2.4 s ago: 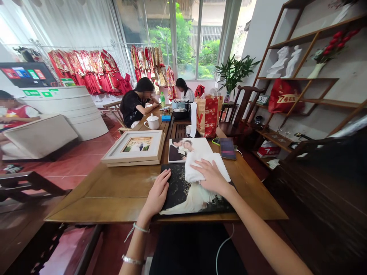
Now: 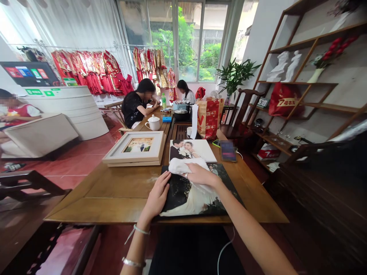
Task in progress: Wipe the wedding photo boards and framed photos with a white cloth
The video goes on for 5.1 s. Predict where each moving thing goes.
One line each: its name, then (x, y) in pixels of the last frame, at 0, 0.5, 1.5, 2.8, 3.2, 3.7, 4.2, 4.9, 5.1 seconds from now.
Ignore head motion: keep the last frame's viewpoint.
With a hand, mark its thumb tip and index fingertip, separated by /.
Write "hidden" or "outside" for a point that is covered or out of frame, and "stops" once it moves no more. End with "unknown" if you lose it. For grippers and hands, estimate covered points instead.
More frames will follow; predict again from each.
folded white cloth: (188, 167) (207, 165) (221, 173) (224, 174) (235, 208) (214, 165) (230, 212) (211, 177) (219, 208)
right hand: (180, 175)/(173, 168) (201, 174)/(194, 161) (225, 185)/(205, 170) (228, 189)/(209, 175) (242, 229)/(216, 209) (214, 178)/(199, 165) (236, 237)/(208, 212) (210, 197)/(194, 178) (221, 233)/(194, 204)

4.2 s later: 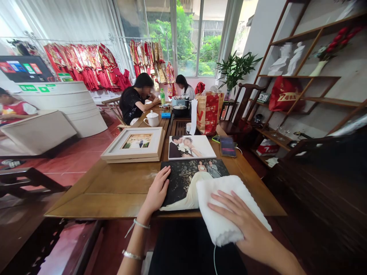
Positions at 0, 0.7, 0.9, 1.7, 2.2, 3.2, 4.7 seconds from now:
folded white cloth: (229, 206) (211, 173) (218, 202) (202, 170) (204, 202) (197, 211) (225, 181)
right hand: (235, 230)/(208, 206) (209, 191)/(193, 173) (220, 227)/(194, 199) (200, 187)/(186, 170) (206, 229)/(182, 199) (195, 240)/(173, 210) (235, 201)/(209, 183)

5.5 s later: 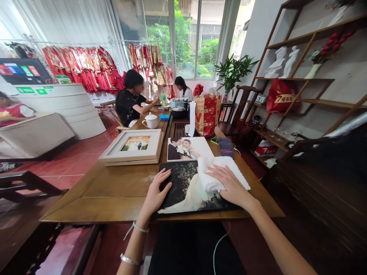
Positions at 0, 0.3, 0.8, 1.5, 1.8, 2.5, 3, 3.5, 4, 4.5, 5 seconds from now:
folded white cloth: (221, 174) (231, 193) (219, 164) (225, 180) (216, 167) (218, 165) (227, 206) (211, 162) (212, 195) (193, 188) (207, 200)
right hand: (225, 191)/(206, 176) (242, 216)/(213, 194) (219, 177)/(205, 164) (230, 195)/(208, 178) (214, 182)/(199, 166) (218, 177)/(203, 164) (235, 229)/(207, 204) (209, 174)/(196, 161) (218, 216)/(193, 194) (189, 210)/(174, 185) (202, 225)/(185, 193)

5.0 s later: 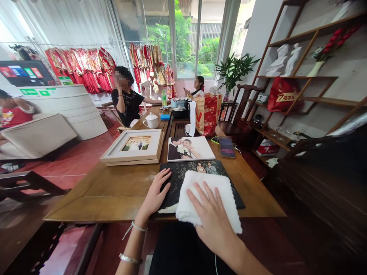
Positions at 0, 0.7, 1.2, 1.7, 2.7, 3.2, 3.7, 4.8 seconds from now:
folded white cloth: (208, 199) (206, 172) (177, 164) (210, 166) (215, 161) (231, 212) (217, 162) (204, 177)
right hand: (203, 225)/(186, 193) (201, 184)/(190, 170) (174, 172)/(165, 169) (205, 179)/(194, 164) (214, 170)/(200, 159) (237, 235)/(209, 211) (216, 173)/(202, 160) (202, 196)/(186, 176)

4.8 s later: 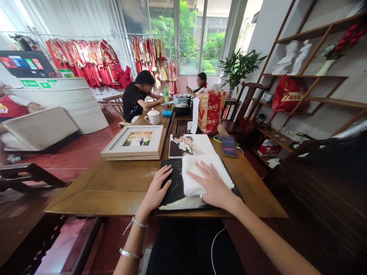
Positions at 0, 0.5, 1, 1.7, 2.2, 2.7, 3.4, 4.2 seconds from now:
folded white cloth: (206, 175) (218, 181) (199, 180) (195, 161) (197, 165) (202, 188) (216, 207) (201, 191)
right hand: (203, 194)/(188, 174) (220, 198)/(202, 178) (198, 203)/(180, 180) (195, 174)/(181, 162) (198, 182)/(182, 167) (195, 207)/(183, 184) (224, 231)/(196, 206) (205, 214)/(183, 190)

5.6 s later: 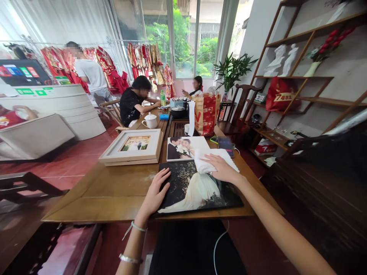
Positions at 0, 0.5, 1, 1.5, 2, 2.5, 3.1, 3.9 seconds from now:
folded white cloth: (214, 161) (204, 198) (197, 165) (200, 189) (173, 164) (198, 176) (215, 164) (219, 175)
right hand: (213, 173)/(200, 160) (213, 220)/(186, 198) (194, 180)/(183, 165) (198, 210)/(181, 189) (167, 173)/(162, 166) (192, 195)/(182, 176) (209, 176)/(200, 162) (218, 190)/(201, 173)

